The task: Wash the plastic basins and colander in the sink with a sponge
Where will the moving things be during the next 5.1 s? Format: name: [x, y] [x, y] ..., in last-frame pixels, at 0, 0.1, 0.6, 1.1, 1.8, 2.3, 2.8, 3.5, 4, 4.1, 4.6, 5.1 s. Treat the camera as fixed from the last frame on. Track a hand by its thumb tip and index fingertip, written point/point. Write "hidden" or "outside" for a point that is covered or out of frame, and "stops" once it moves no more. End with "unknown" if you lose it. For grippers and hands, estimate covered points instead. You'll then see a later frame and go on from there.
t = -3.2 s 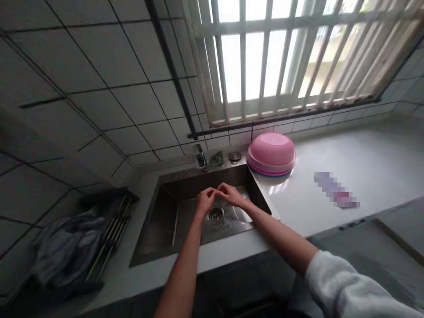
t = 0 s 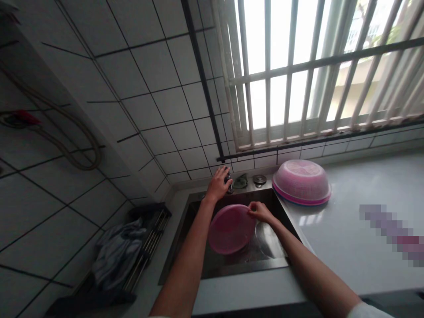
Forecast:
pink plastic basin: [233, 229] [235, 225] [237, 216] [234, 221] [235, 221] [235, 223] [233, 226] [236, 225] [235, 224] [234, 216] [238, 225] [237, 225]
left hand: [231, 180]/[231, 168] [229, 177]/[232, 170] [215, 180]/[213, 175] [219, 214]/[223, 207] [217, 215]/[221, 205] [219, 215]/[221, 205] [219, 218]/[222, 207] [219, 215]/[223, 206] [218, 215]/[221, 206] [216, 213]/[218, 204] [222, 209]/[220, 197] [229, 179]/[229, 171]
right hand: [249, 213]/[249, 212] [250, 208]/[250, 208] [252, 204]/[251, 203] [251, 212]/[249, 206] [253, 212]/[250, 207] [248, 210]/[247, 206] [245, 210]/[242, 208] [249, 211]/[246, 206] [248, 212]/[245, 206] [253, 207]/[252, 204] [248, 206]/[246, 206] [248, 203]/[245, 203]

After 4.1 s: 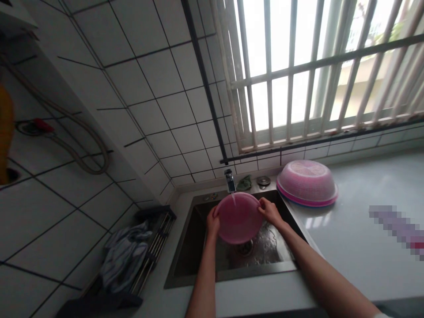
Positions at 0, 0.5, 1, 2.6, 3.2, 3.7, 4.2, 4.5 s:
pink plastic basin: [239, 218] [243, 227] [243, 226] [254, 222] [260, 222] [263, 216] [259, 220] [265, 225]
green scouring cloth: [244, 184] [244, 184] [244, 184] [275, 212] [253, 201] [245, 221] [243, 224] [254, 204]
left hand: [221, 215]/[222, 205] [227, 210]/[225, 198] [233, 181]/[233, 173] [240, 213]/[241, 217] [241, 209]/[243, 208] [242, 208]/[241, 206] [244, 211]/[241, 206] [249, 214]/[249, 207]
right hand: [258, 209]/[257, 206] [254, 208]/[252, 208] [253, 204]/[250, 204] [256, 199]/[260, 191] [264, 188]/[260, 192] [240, 220]/[244, 225] [239, 225]/[238, 225] [250, 204]/[251, 206]

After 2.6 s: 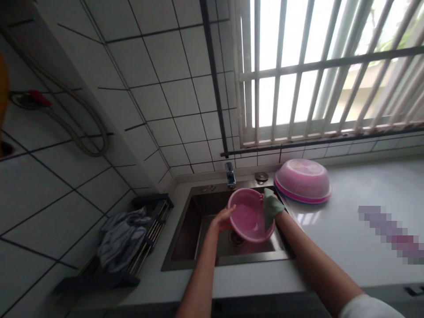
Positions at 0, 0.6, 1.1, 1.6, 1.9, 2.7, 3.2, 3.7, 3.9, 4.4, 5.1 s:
pink plastic basin: [250, 215] [256, 215] [259, 209] [255, 212] [261, 217] [260, 216] [261, 214] [261, 216] [260, 216] [260, 214] [256, 214]
green scouring cloth: [271, 206] [251, 195] [241, 213] [239, 216] [251, 197] [243, 205] [246, 202] [251, 197] [240, 213] [248, 199] [241, 214]
left hand: [237, 206]/[238, 210] [239, 201]/[240, 201] [239, 200]/[239, 199] [242, 203]/[238, 198] [246, 206]/[246, 200] [241, 202]/[243, 201] [245, 205]/[242, 201] [243, 203]/[245, 199] [238, 201]/[244, 202] [253, 213]/[245, 196] [240, 203]/[235, 197]
right hand: [253, 193]/[257, 185] [262, 183]/[258, 187] [236, 212]/[240, 217] [236, 216]/[234, 216] [247, 197]/[248, 199] [240, 208]/[241, 208] [244, 206]/[243, 205] [251, 196]/[251, 195] [239, 214]/[239, 214] [246, 200]/[246, 200] [237, 216]/[237, 215]

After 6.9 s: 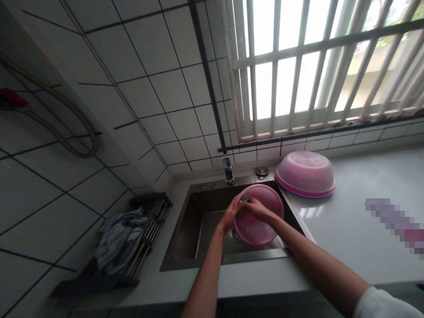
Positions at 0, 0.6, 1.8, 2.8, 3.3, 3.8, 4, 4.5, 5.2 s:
green scouring cloth: [243, 205] [245, 202] [238, 214] [238, 217] [239, 215] [239, 216] [239, 211] [239, 214] [247, 198]
right hand: [241, 205]/[241, 206] [243, 204]/[242, 203] [236, 215]/[237, 213] [236, 218]/[237, 217] [235, 213]/[238, 214] [237, 215]/[237, 215] [237, 208]/[237, 206] [236, 211]/[238, 214] [248, 192]/[247, 193]

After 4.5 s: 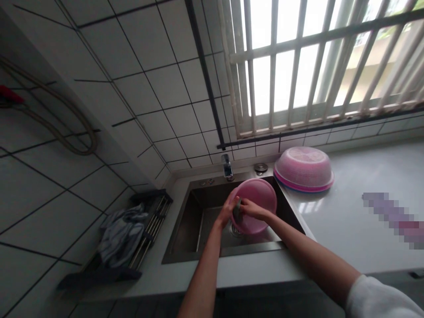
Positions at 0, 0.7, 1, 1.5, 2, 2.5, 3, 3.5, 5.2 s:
green scouring cloth: [238, 209] [246, 194] [239, 204] [239, 204] [240, 205] [238, 214] [239, 210] [238, 213] hidden
right hand: [235, 207]/[237, 210] [247, 188]/[246, 190] [237, 204]/[236, 201] [239, 197]/[239, 201] [240, 197]/[241, 200] [238, 214]/[235, 210] [237, 208]/[238, 209] [236, 209]/[237, 209] unknown

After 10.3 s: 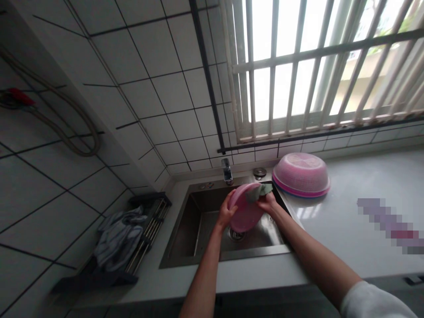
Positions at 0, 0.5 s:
pink plastic basin: [246, 208] [255, 208]
green scouring cloth: [260, 191] [240, 207]
right hand: [259, 184]/[257, 187] [238, 206]/[238, 206]

